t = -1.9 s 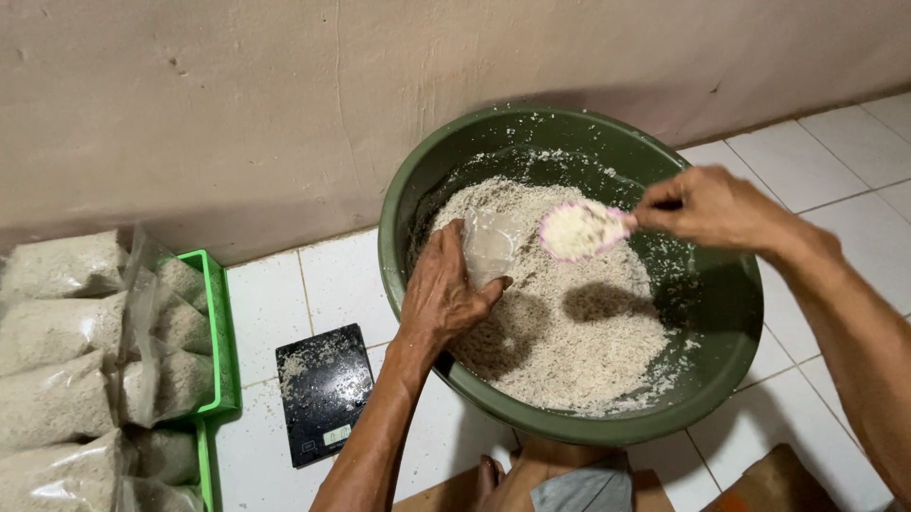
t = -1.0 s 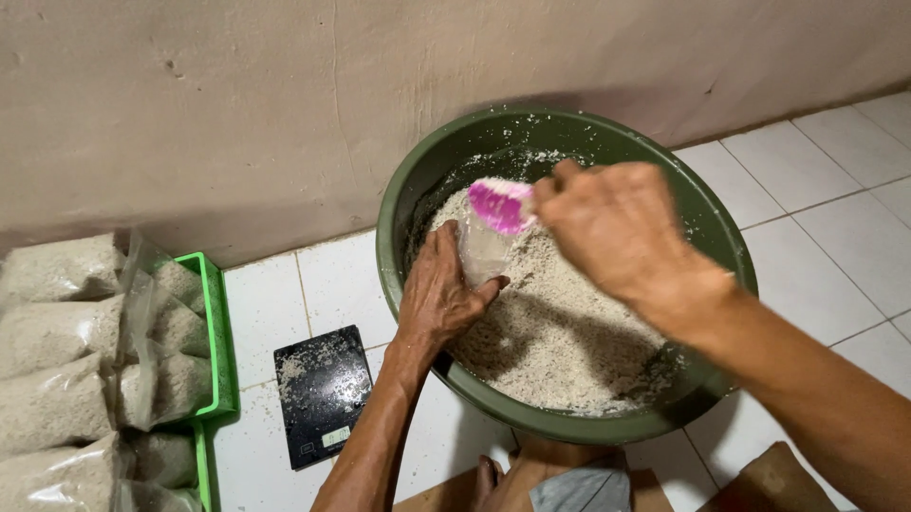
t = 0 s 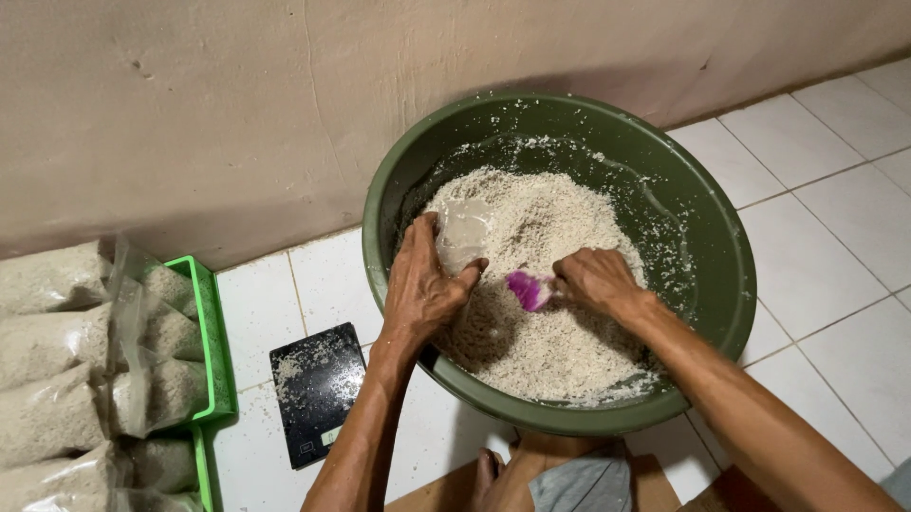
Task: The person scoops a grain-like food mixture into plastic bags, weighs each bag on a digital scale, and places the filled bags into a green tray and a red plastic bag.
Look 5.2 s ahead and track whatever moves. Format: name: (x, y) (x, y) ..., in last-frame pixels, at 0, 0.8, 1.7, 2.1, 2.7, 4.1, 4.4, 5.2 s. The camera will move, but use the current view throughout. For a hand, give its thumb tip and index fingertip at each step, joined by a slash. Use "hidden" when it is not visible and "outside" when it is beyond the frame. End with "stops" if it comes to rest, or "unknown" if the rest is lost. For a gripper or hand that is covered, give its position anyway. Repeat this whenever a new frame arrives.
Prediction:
magenta plastic scoop: (531, 290) (564, 215) (566, 208) (539, 287) (532, 291) (550, 289) stops
clear zip bag of grain: (463, 239) (473, 244) (472, 242) (471, 243) (473, 244) (475, 262) (475, 259) (487, 225)
left hand: (483, 267)/(439, 220) (486, 274)/(444, 219) (484, 280)/(442, 224) (486, 278)/(445, 224) (488, 278)/(445, 222) (446, 240)/(426, 209) (456, 248)/(433, 193) (511, 285)/(473, 227)
right hand: (564, 291)/(572, 289) (604, 211)/(602, 215) (620, 226)/(627, 235) (562, 286)/(570, 283) (560, 287)/(556, 284) (506, 272)/(503, 275) (502, 271)/(500, 275) (521, 223)/(512, 214)

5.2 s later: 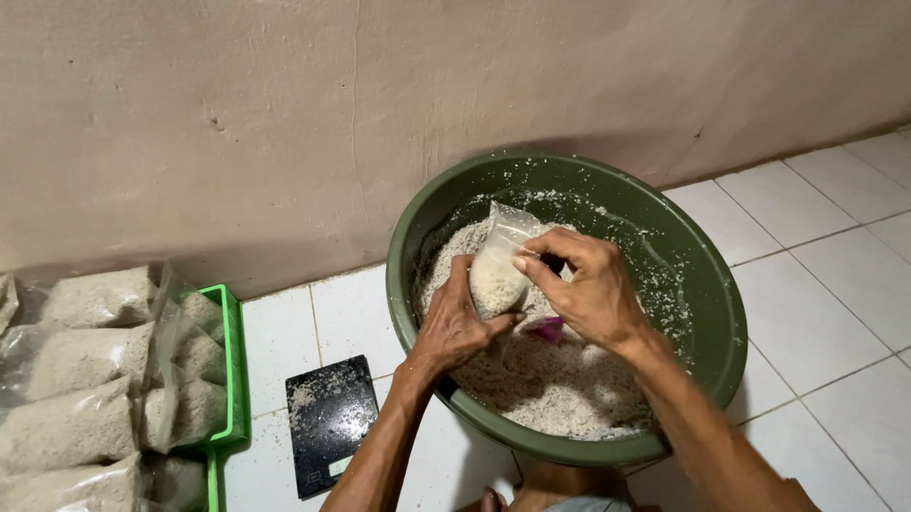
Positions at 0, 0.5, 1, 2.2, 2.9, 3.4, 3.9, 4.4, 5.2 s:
clear zip bag of grain: (501, 265) (498, 266) (506, 276) (535, 261) (515, 301) (324, 371) (310, 403) (319, 393) (326, 391)
left hand: (521, 319)/(488, 267) (500, 317)/(468, 269) (508, 327)/(488, 279) (549, 350)/(507, 292) (521, 350)/(497, 304) (332, 426)/(309, 382) (310, 428)/(298, 415) (310, 419)/(298, 404) outside/(257, 496)
right hand: (531, 263)/(523, 256) (551, 285)/(565, 272) (530, 286)/(528, 263) (575, 251)/(573, 255) (587, 280)/(563, 267) (364, 355)/(346, 357) (335, 383)/(322, 390) (342, 383)/(327, 372) (439, 457)/(432, 437)

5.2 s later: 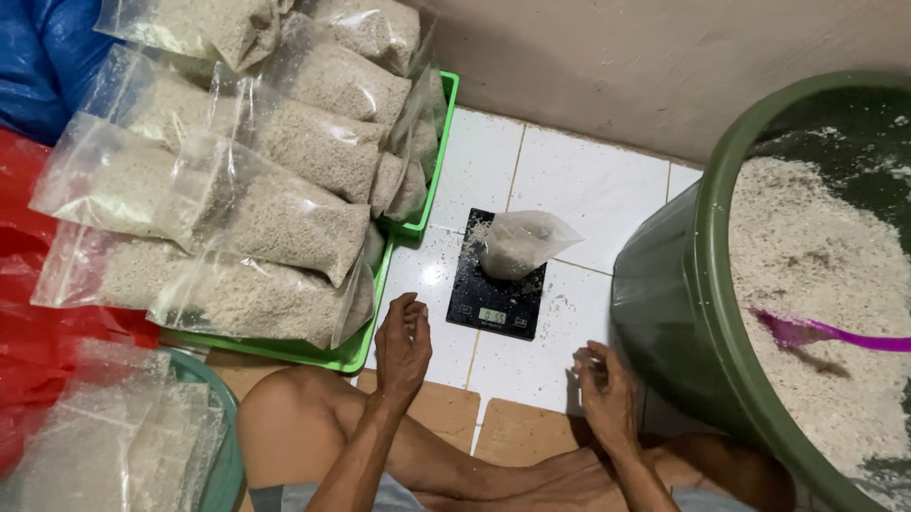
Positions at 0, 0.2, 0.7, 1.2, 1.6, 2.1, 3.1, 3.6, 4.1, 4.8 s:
clear zip bag of grain: (521, 245) (521, 245) (521, 245) (521, 245) (521, 245) (521, 245) (521, 245) (521, 245) (522, 245) (534, 343)
left hand: (419, 313)/(417, 296) (421, 312)/(420, 298) (424, 310)/(426, 296) (427, 309)/(430, 297) (428, 311)/(432, 299) (430, 322)/(433, 310) (437, 322)/(439, 315) (442, 282)/(448, 280) (500, 220)/(503, 215) (498, 318)/(503, 321)
right hand: (585, 364)/(585, 343) (585, 364)/(582, 345) (575, 358)/(571, 352) (575, 353)/(569, 348) (576, 355)/(569, 351) (578, 366)/(569, 363) (568, 366)/(561, 362) (592, 295)/(586, 286) (567, 243)/(561, 235) (604, 342)/(603, 329)

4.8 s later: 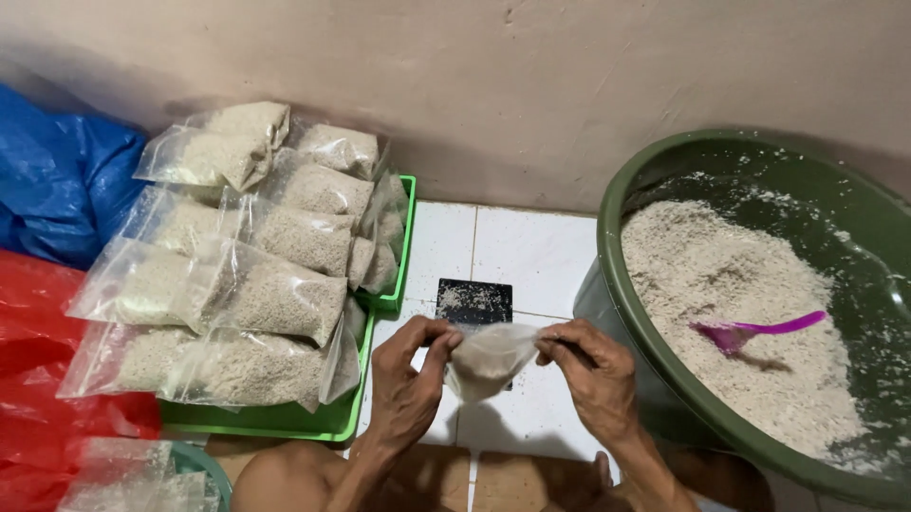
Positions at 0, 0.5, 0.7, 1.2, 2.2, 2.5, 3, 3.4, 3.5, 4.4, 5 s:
clear zip bag of grain: (490, 360) (512, 417) (538, 433) (550, 451) (521, 469) (519, 462) (520, 460) (522, 481) (520, 486) (534, 474) (489, 464)
left hand: (450, 335)/(456, 338) (482, 423)/(466, 369) (528, 424)/(521, 394) (531, 430)/(531, 422) (506, 450)/(500, 448) (479, 462)/(502, 447) (474, 449)/(490, 444) (487, 455)/(502, 447) (484, 459)/(498, 452) (465, 476)/(458, 463) (487, 510)/(470, 435)
right hand: (544, 347)/(540, 336) (546, 401)/(546, 390) (553, 412)/(555, 401) (564, 429)/(567, 420) (536, 444)/(534, 439) (540, 450)/(542, 450) (543, 445)/(540, 440) (542, 458)/(536, 456) (543, 501)/(533, 455) (582, 450)/(563, 445) (521, 428)/(526, 419)

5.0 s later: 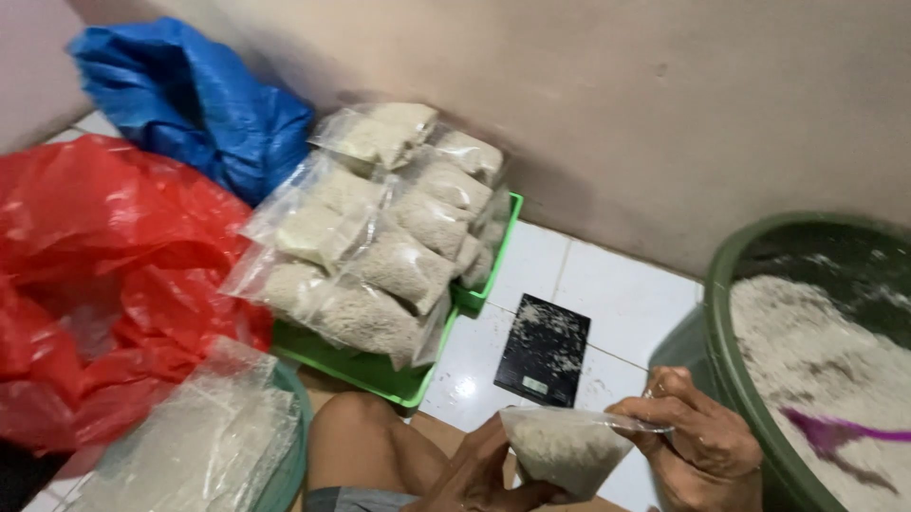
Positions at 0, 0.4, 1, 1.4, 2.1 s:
clear zip bag of grain: (567, 448) (531, 425) (318, 165) (339, 162) (346, 162)
left hand: (558, 485)/(552, 418) (530, 462)/(524, 413) (352, 189)/(341, 203) (361, 160)/(335, 185) (359, 168)/(333, 156)
right hand: (613, 418)/(619, 410) (575, 392)/(575, 373) (694, 379)/(694, 361) (694, 381)/(695, 374) (699, 380)/(698, 381)

